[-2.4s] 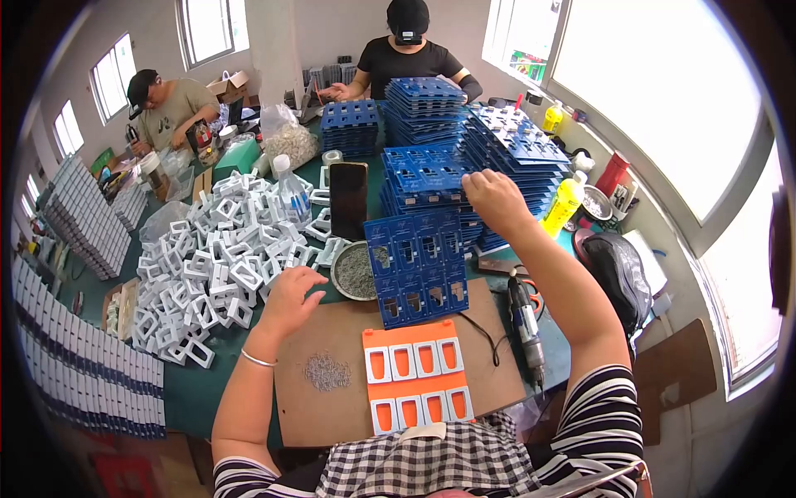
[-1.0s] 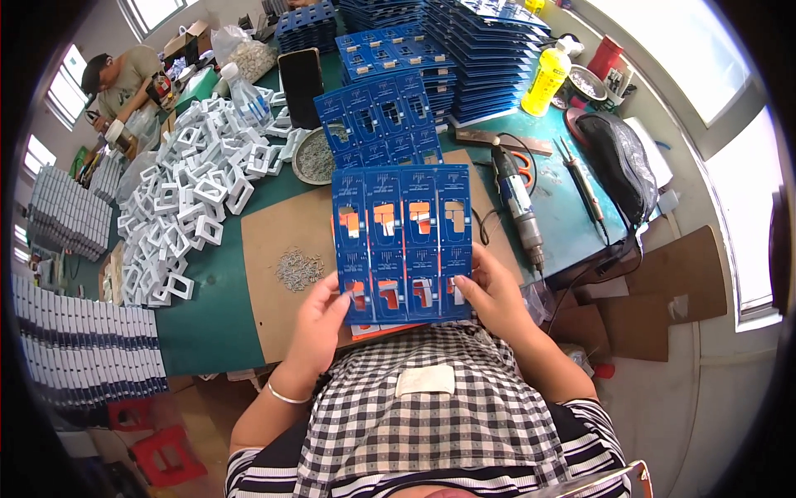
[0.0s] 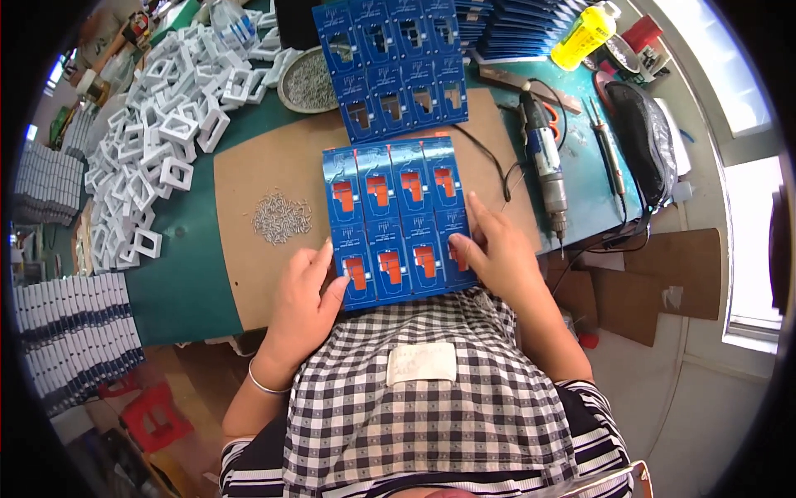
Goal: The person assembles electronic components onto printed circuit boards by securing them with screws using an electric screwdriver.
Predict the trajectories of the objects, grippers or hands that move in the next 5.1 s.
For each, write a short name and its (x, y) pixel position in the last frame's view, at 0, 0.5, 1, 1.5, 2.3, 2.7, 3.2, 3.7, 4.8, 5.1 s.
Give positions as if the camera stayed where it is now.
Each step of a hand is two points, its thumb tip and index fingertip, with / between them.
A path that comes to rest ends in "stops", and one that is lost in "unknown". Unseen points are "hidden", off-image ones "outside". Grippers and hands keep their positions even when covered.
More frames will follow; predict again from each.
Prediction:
electric screwdriver: (544, 158) (544, 158) (544, 158) (544, 158) (541, 154) (594, 156) (655, 193) (645, 183) (625, 175) (622, 172)
small silver screw: hidden hidden hidden hidden hidden hidden hidden (420, 259) (438, 254) (435, 254)
left hand: (344, 285)/(336, 241) (359, 319)/(351, 267) (361, 318)/(351, 269) (324, 275)/(300, 208) (278, 225)/(275, 200) (280, 231)/(277, 228) (265, 220)/(263, 213) (410, 258)/(403, 248) (428, 255)/(427, 244) (425, 257)/(425, 245)
right hand: (455, 242)/(474, 196) (466, 295)/(463, 237) (468, 296)/(458, 245) (464, 295)/(457, 245) (538, 190)/(557, 160) (594, 185)/(574, 147) (667, 245)/(658, 138) (651, 239)/(639, 137) (576, 262)/(590, 161) (598, 224)/(582, 149)

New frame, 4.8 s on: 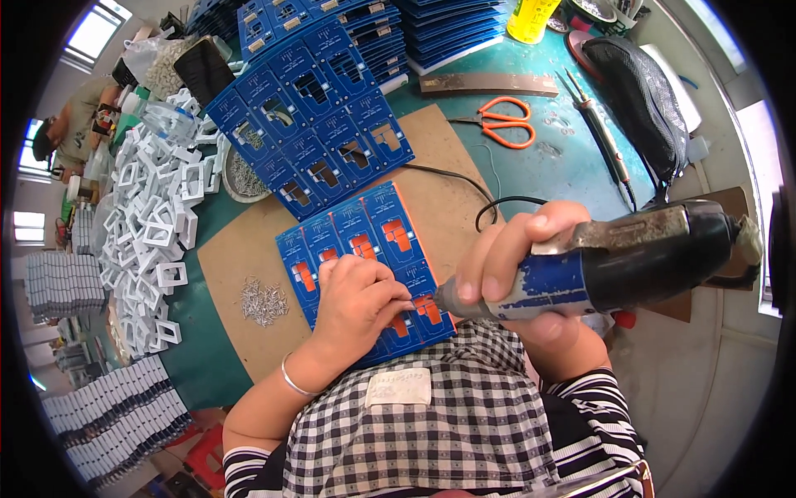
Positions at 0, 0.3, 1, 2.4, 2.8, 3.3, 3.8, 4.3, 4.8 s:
electric screwdriver: (566, 276) (569, 257) (566, 266) (421, 274) (541, 132) (344, 128) (271, 140) (283, 142) (269, 155)
left hand: (406, 306)/(400, 298) (403, 309)/(398, 300) (406, 307)/(401, 296) (430, 311)/(420, 281) (298, 280)/(295, 270) (282, 296)/(277, 298) (282, 293)/(279, 292) (284, 283)/(283, 275) (303, 276)/(296, 272)
right hand: (520, 357)/(533, 222) (544, 316)/(530, 190) (527, 322)/(526, 197) (416, 310)/(406, 219) (633, 163)/(524, 11) (373, 120)/(355, 21) (276, 158)/(295, 44) (290, 158)/(306, 60) (271, 184)/(297, 82)

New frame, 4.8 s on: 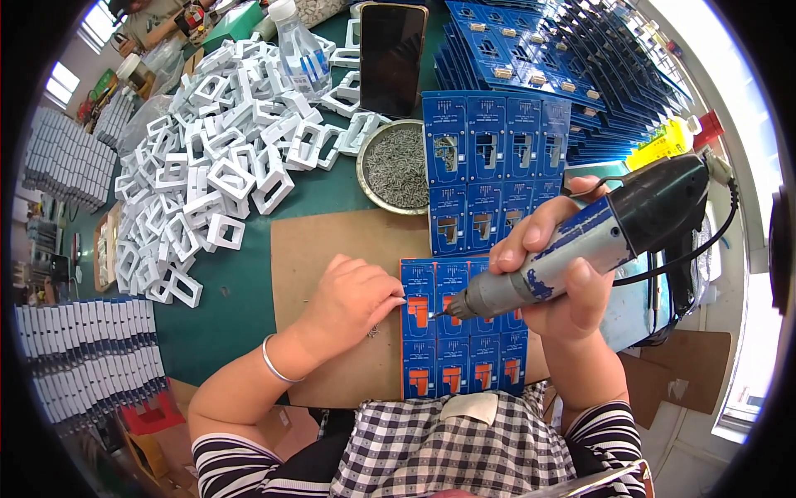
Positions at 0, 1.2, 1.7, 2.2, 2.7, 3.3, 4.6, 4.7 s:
electric screwdriver: (582, 245) (493, 291) (502, 218) (610, 276) (596, 277) (551, 282) (560, 224) (599, 241)
left hand: (396, 301)/(394, 296) (394, 292)/(392, 294) (368, 307)/(375, 303) (400, 299)/(405, 294) (416, 295)/(429, 285) (417, 293)/(423, 287) (367, 314)/(371, 313) (381, 308)/(386, 302)
right hand: (577, 271)/(574, 170) (411, 303)/(411, 250) (467, 248)/(475, 174) (594, 321)/(612, 199) (556, 319)/(578, 209) (472, 312)/(502, 223) (560, 223)/(544, 166) (608, 234)/(595, 173)

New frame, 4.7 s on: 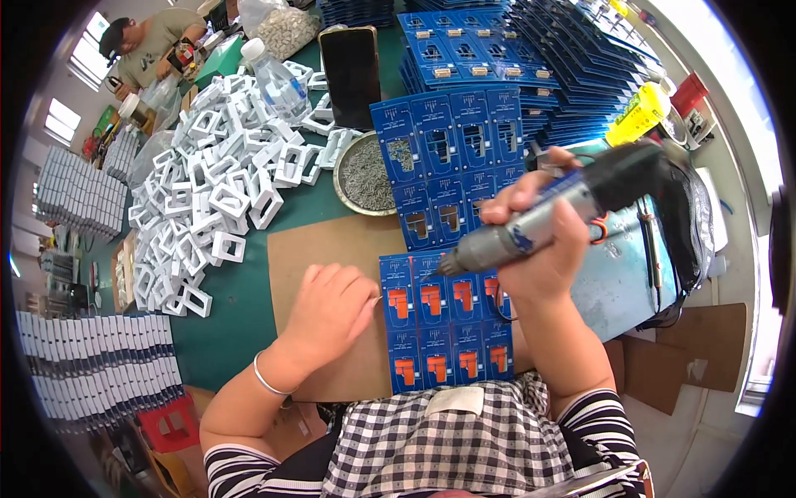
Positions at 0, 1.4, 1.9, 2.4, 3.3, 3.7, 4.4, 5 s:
electric screwdriver: (556, 213) (479, 278) (478, 218) (583, 267) (610, 263) (609, 262) (604, 262) (546, 257)
left hand: (367, 304)/(370, 298) (395, 290)/(400, 280) (356, 326)/(360, 320) (351, 319)/(349, 317) (422, 284)/(426, 278) (418, 288)/(432, 279) (421, 289)/(428, 280) (426, 286)/(428, 276)
right hand: (558, 203)/(546, 147) (413, 299)/(412, 233) (422, 265)/(431, 200) (528, 301)/(569, 203) (575, 290)/(603, 212) (563, 288)/(600, 210) (554, 290)/(585, 212) (479, 288)/(507, 200)

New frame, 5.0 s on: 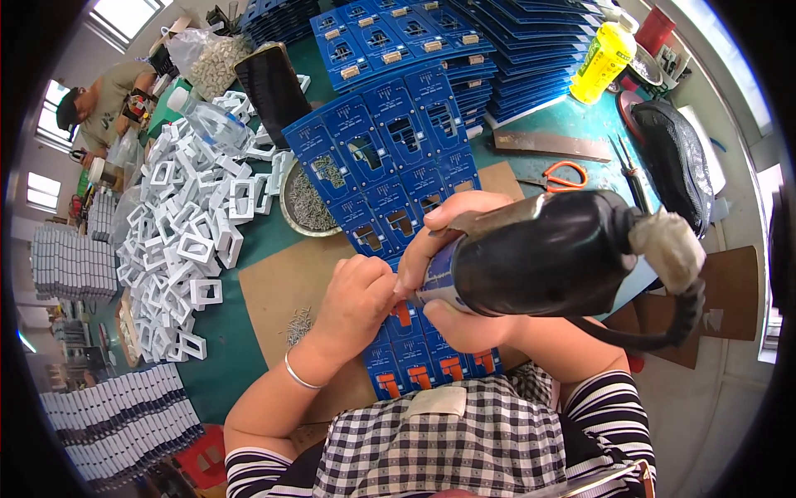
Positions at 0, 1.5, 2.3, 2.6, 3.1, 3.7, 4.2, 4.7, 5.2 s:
electric screwdriver: (498, 264) (568, 245) (485, 272) (444, 254) (513, 262) (607, 264) (618, 265) (577, 263) (527, 240)
left hand: (398, 296)/(396, 286) (403, 294)/(405, 285) (411, 297)/(410, 286) (343, 299)/(339, 290) (331, 337)/(335, 331) (312, 331)/(311, 327) (424, 287)/(429, 280) (430, 284)/(432, 273) (434, 289)/(434, 279)
right hand: (428, 308)/(433, 209) (536, 269)/(556, 180) (427, 303)/(427, 222) (398, 297)/(386, 217) (483, 299)/(490, 187) (601, 298)/(600, 189) (605, 292)/(611, 197) (505, 313)/(535, 208) (444, 278)/(452, 204)

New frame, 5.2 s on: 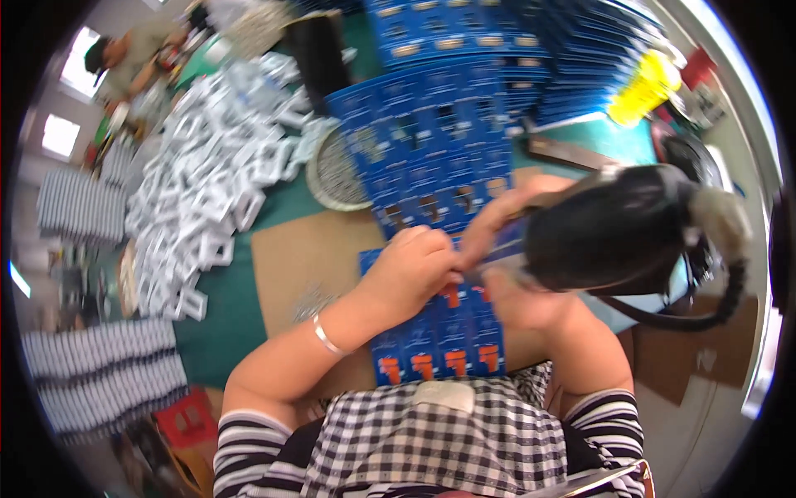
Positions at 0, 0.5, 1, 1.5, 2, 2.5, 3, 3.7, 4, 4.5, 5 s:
electric screwdriver: (560, 243) (550, 237) (619, 234) (638, 263) (630, 258) (628, 262) (635, 260) (629, 266) (617, 265) (590, 267) (539, 252)
left hand: (449, 279)/(451, 269) (311, 284)/(311, 278) (317, 282)/(315, 279) (446, 272)/(451, 265) (450, 267)/(464, 259) (454, 266)/(458, 264) (441, 266)/(455, 260) (445, 274)/(452, 266) (451, 274)/(457, 269) (450, 271)/(456, 261) (413, 257)/(424, 245)
right hand: (471, 269)/(494, 195) (488, 265)/(511, 171) (631, 232)/(618, 179) (630, 276)/(644, 201) (621, 267)/(632, 196) (612, 267)/(633, 198) (632, 266)/(651, 204) (605, 276)/(631, 200) (556, 283)/(590, 218) (505, 288)/(551, 205) (474, 300)/(492, 194)

